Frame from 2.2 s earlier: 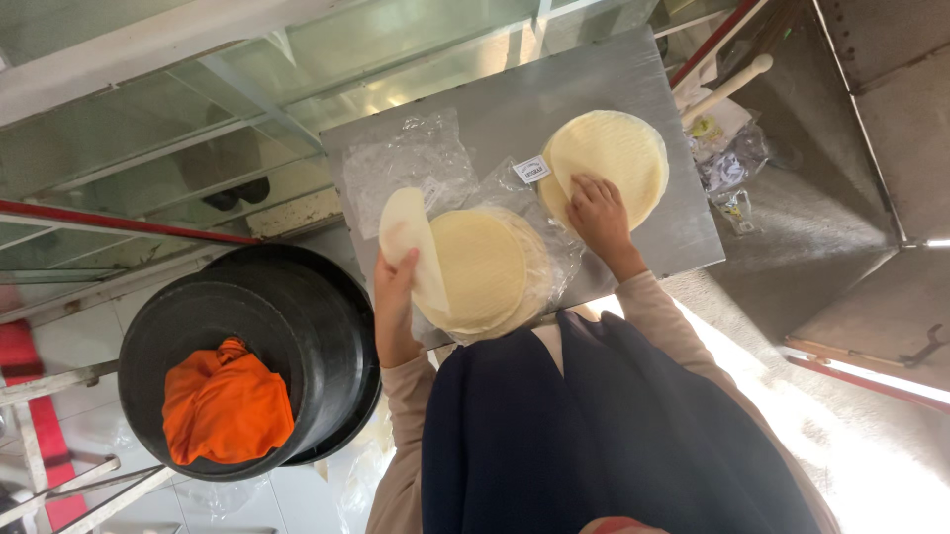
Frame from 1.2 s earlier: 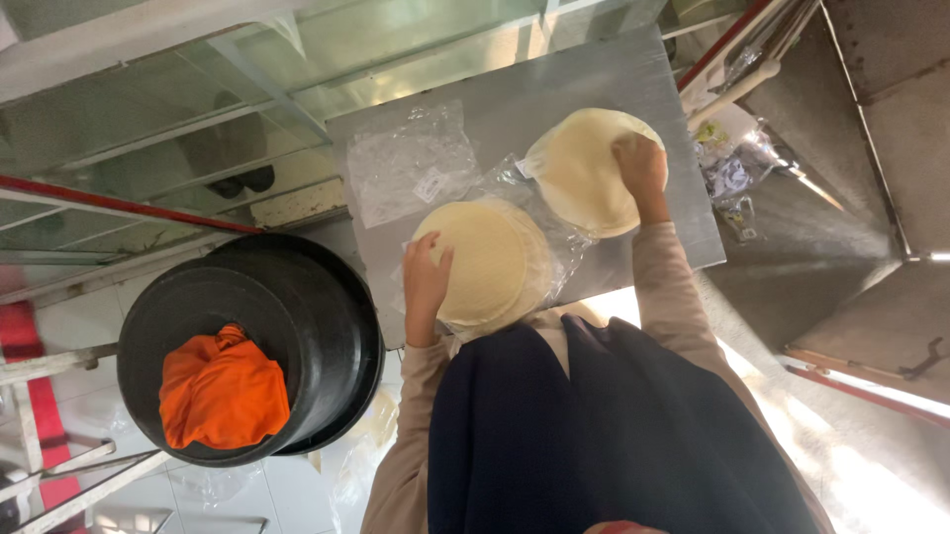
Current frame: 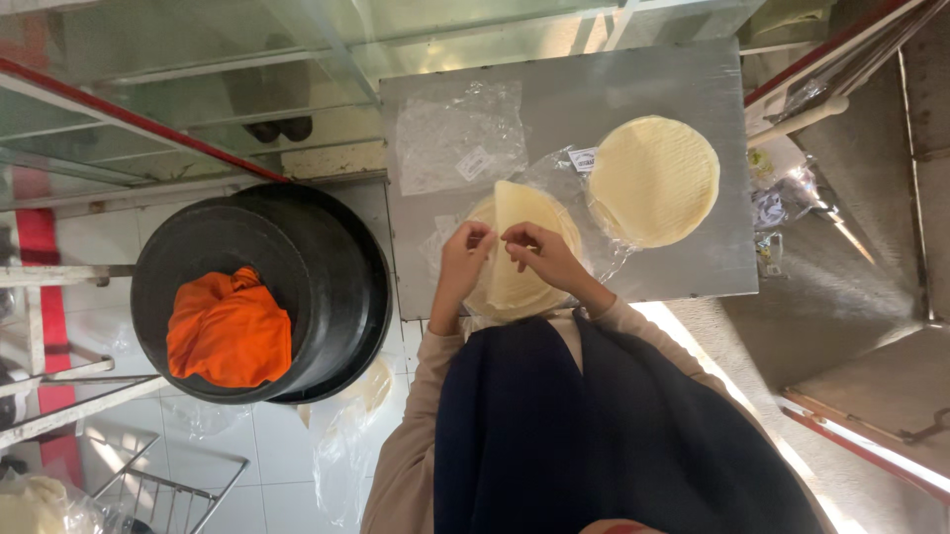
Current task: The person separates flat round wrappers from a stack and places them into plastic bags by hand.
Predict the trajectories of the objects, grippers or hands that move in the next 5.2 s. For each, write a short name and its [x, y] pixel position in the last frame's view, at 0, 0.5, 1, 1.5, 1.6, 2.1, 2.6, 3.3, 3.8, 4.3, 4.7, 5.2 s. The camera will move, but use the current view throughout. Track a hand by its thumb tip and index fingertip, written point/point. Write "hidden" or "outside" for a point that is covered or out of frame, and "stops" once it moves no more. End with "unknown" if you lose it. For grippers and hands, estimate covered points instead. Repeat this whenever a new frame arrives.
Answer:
thin round wrapper: hidden hidden hidden hidden hidden hidden hidden hidden hidden hidden [554, 256] [583, 252]
thin round wrapper: [515, 242] [515, 243] [516, 242] [519, 233] [521, 226] [522, 214] [486, 213] [494, 212] [494, 214] [505, 215] [519, 254] [481, 251]
left hand: [491, 235]/[488, 234] [518, 251]/[511, 236] [515, 250]/[509, 238] [500, 234]/[495, 227] [523, 258]/[512, 244] [511, 252]/[507, 245] [500, 236]/[495, 235] [514, 241]/[513, 234] [520, 239]/[510, 245] [514, 240]/[509, 250] [472, 232]/[498, 211] [417, 222]/[451, 202]
right hand: [512, 249]/[506, 239] [524, 239]/[518, 241] [523, 243]/[516, 243] [513, 262]/[518, 264] [527, 238]/[533, 247] [532, 234]/[529, 229] [515, 259]/[515, 251] [527, 242]/[525, 241] [523, 250]/[520, 252] [526, 242]/[531, 230] [575, 214]/[558, 209] [643, 206]/[623, 200]

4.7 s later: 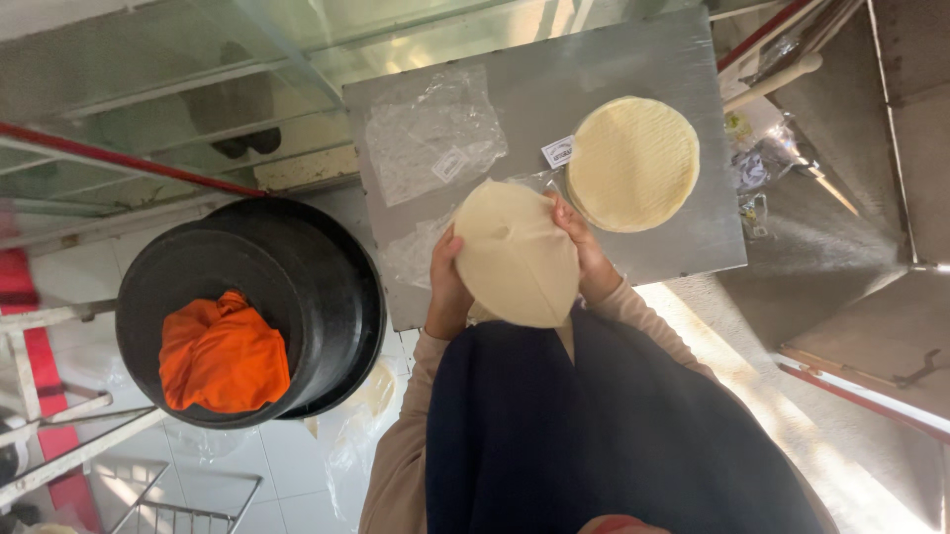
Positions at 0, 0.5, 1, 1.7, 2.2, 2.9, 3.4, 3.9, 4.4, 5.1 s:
thin round wrapper: [540, 252] [571, 243] [589, 223] [755, 105] [630, 160] stops
thin round wrapper: [505, 254] [467, 254] [440, 249] [381, 250] [460, 237] [467, 233] [476, 221] stops
left hand: [455, 237]/[479, 212] [398, 232]/[430, 208] [366, 239]/[393, 213] [350, 242]/[360, 220] [470, 231]/[466, 231] [494, 237]/[489, 232] [504, 241]/[504, 235] [504, 240]/[494, 232] stops
right hand: [557, 207]/[539, 203] [624, 190]/[603, 186] [660, 188]/[639, 180] [671, 121]/[684, 113] [587, 190]/[590, 187] [559, 225]/[558, 216] [514, 243]/[510, 241] [513, 246]/[510, 237] [518, 241]/[516, 238] [517, 238]/[517, 241]

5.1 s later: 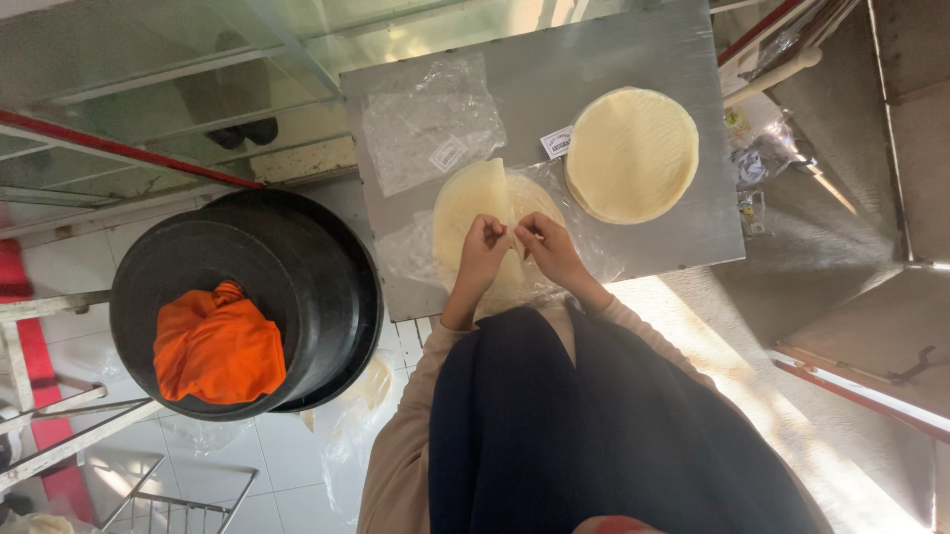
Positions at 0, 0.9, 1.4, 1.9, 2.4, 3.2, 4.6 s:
thin round wrapper: [475, 215] [486, 217] [496, 215] [516, 235] [499, 234] [494, 241] [505, 244]
left hand: [509, 237]/[498, 230] [503, 224]/[498, 238] [500, 226]/[503, 235] [443, 216]/[465, 203] [500, 232]/[504, 229] [505, 213]/[498, 213] [489, 210]/[485, 207]
right hand: [520, 230]/[519, 233] [531, 213]/[527, 223] [537, 217]/[526, 220] [595, 196]/[575, 200] [538, 212]/[540, 188] [510, 210]/[515, 208] [518, 194]/[519, 197]

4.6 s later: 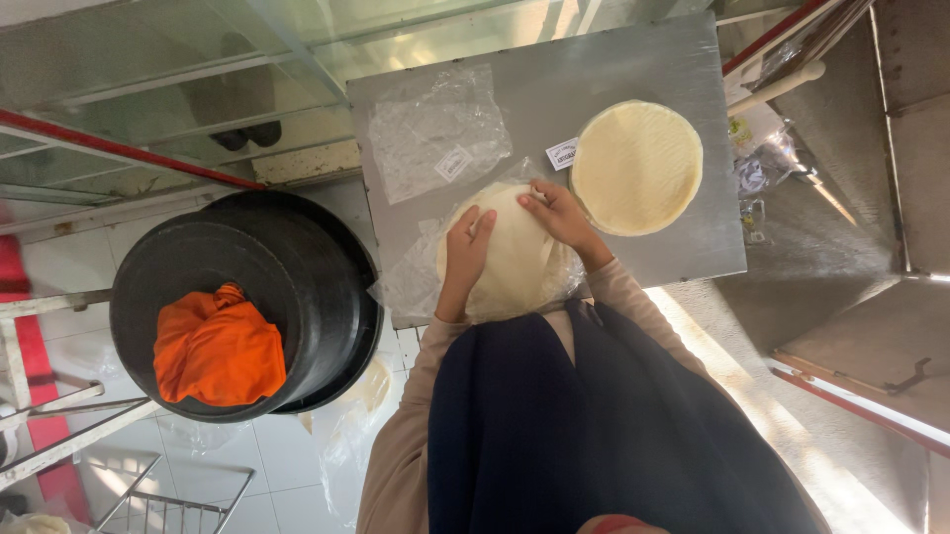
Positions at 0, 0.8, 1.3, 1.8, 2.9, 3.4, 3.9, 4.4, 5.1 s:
thin round wrapper: hidden [532, 205] [597, 166] [715, 121] [634, 163] [640, 158] [640, 158] hidden hidden
thin round wrapper: [508, 249] [484, 220] [427, 238] [425, 235] [430, 201] [462, 222] [604, 226] [621, 171] [626, 175]
left hand: [492, 215]/[488, 211] [433, 211]/[446, 212] [373, 219]/[386, 218] [375, 216]/[387, 210] [419, 211]/[414, 207] [448, 207]/[444, 198] [613, 194]/[621, 186] [603, 129]/[599, 115] [619, 177]/[615, 136]
right hand: [522, 200]/[522, 203] [560, 168]/[563, 177] [653, 138]/[659, 149] [761, 84]/[755, 82] [583, 191]/[585, 181] [591, 217]/[593, 201] [646, 209]/[644, 190] [666, 162]/[680, 146] [646, 172]/[671, 135]

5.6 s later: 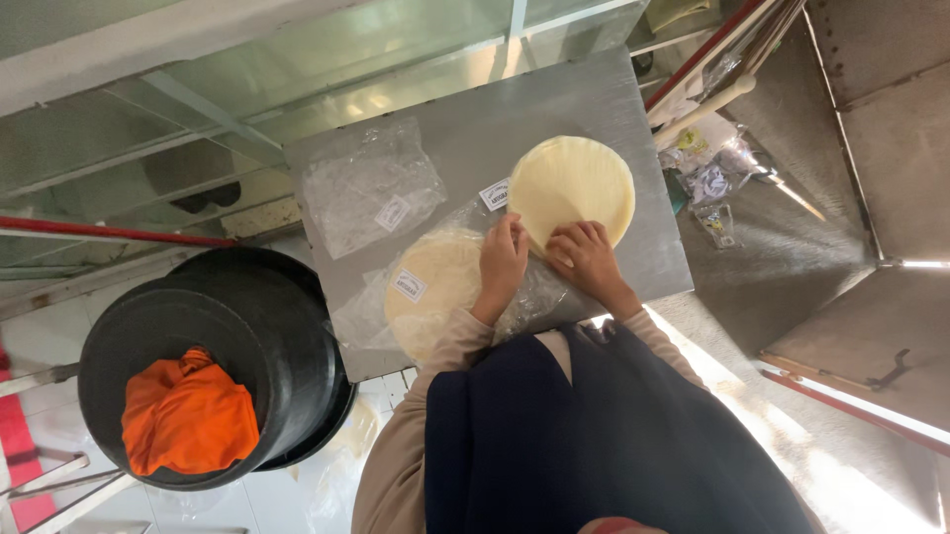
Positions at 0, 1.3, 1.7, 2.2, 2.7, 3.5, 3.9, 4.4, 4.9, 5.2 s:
stack of round wrappers: [572, 197] [554, 200] [556, 188] [559, 186] [547, 196] [555, 181] [465, 253] [430, 278] [410, 298] [413, 294]
clear plastic bag with label: [373, 187] [345, 193] [328, 168] [319, 159] [323, 170] [318, 184] [300, 193] [290, 204] [311, 200] [304, 201]
left hand: [524, 234]/[518, 218] [380, 143]/[336, 119] [315, 125]/[307, 128] [454, 210]/[460, 191] [471, 205]/[472, 170] [440, 197]/[416, 174] [380, 221]/[380, 208] [393, 210]/[394, 204] [408, 220]/[411, 214] [404, 219]/[409, 212]
right hand: [549, 261]/[552, 243] [583, 173]/[600, 159] [583, 170]/[587, 155] [585, 162]/[590, 149] [573, 174]/[573, 159] [579, 172]/[565, 143] [512, 216]/[480, 199] [442, 246]/[435, 230] [439, 264]/[406, 262] [436, 256]/[405, 250]

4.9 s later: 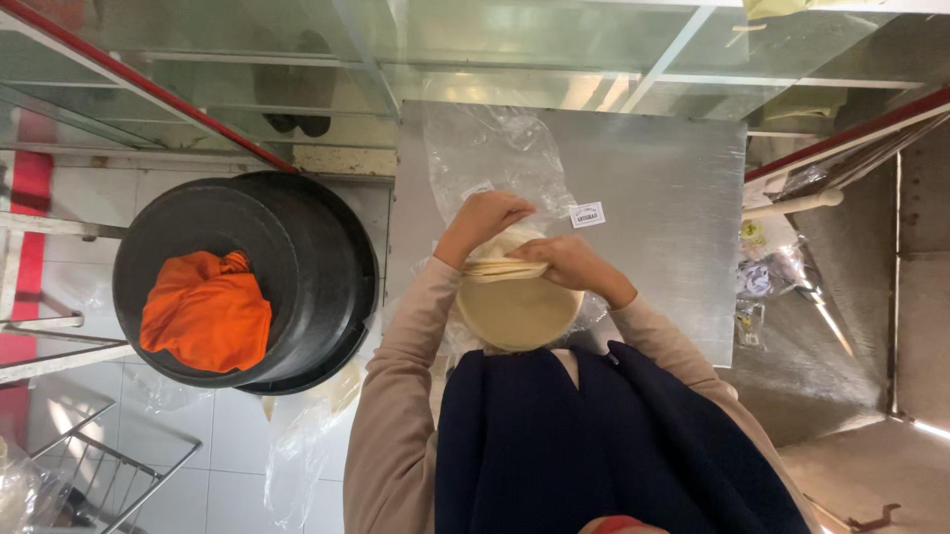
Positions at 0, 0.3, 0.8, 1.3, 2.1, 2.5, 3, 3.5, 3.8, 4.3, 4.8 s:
stack of round wrappers: [518, 291] [518, 287] [524, 275] stops
clear plastic bag with label: [494, 166] [493, 164] [491, 163] [504, 167] [524, 166] [528, 167] [513, 164] [507, 166] stops
left hand: [527, 215]/[530, 210] [524, 213]/[530, 208] [529, 231]/[548, 224] [530, 250]/[540, 239] [534, 249]/[546, 243] [535, 251]/[548, 241] [529, 253]/[555, 243] [519, 253]/[540, 248] [522, 251]/[540, 243] [523, 246]/[533, 230] [524, 247]/[534, 233]
right hand: [540, 268]/[511, 254] [537, 259]/[511, 241] [539, 230]/[529, 223] [556, 250]/[551, 221] [574, 269]/[584, 254] [569, 266]/[563, 260] [558, 265]/[569, 243] [565, 250]/[575, 242] stops

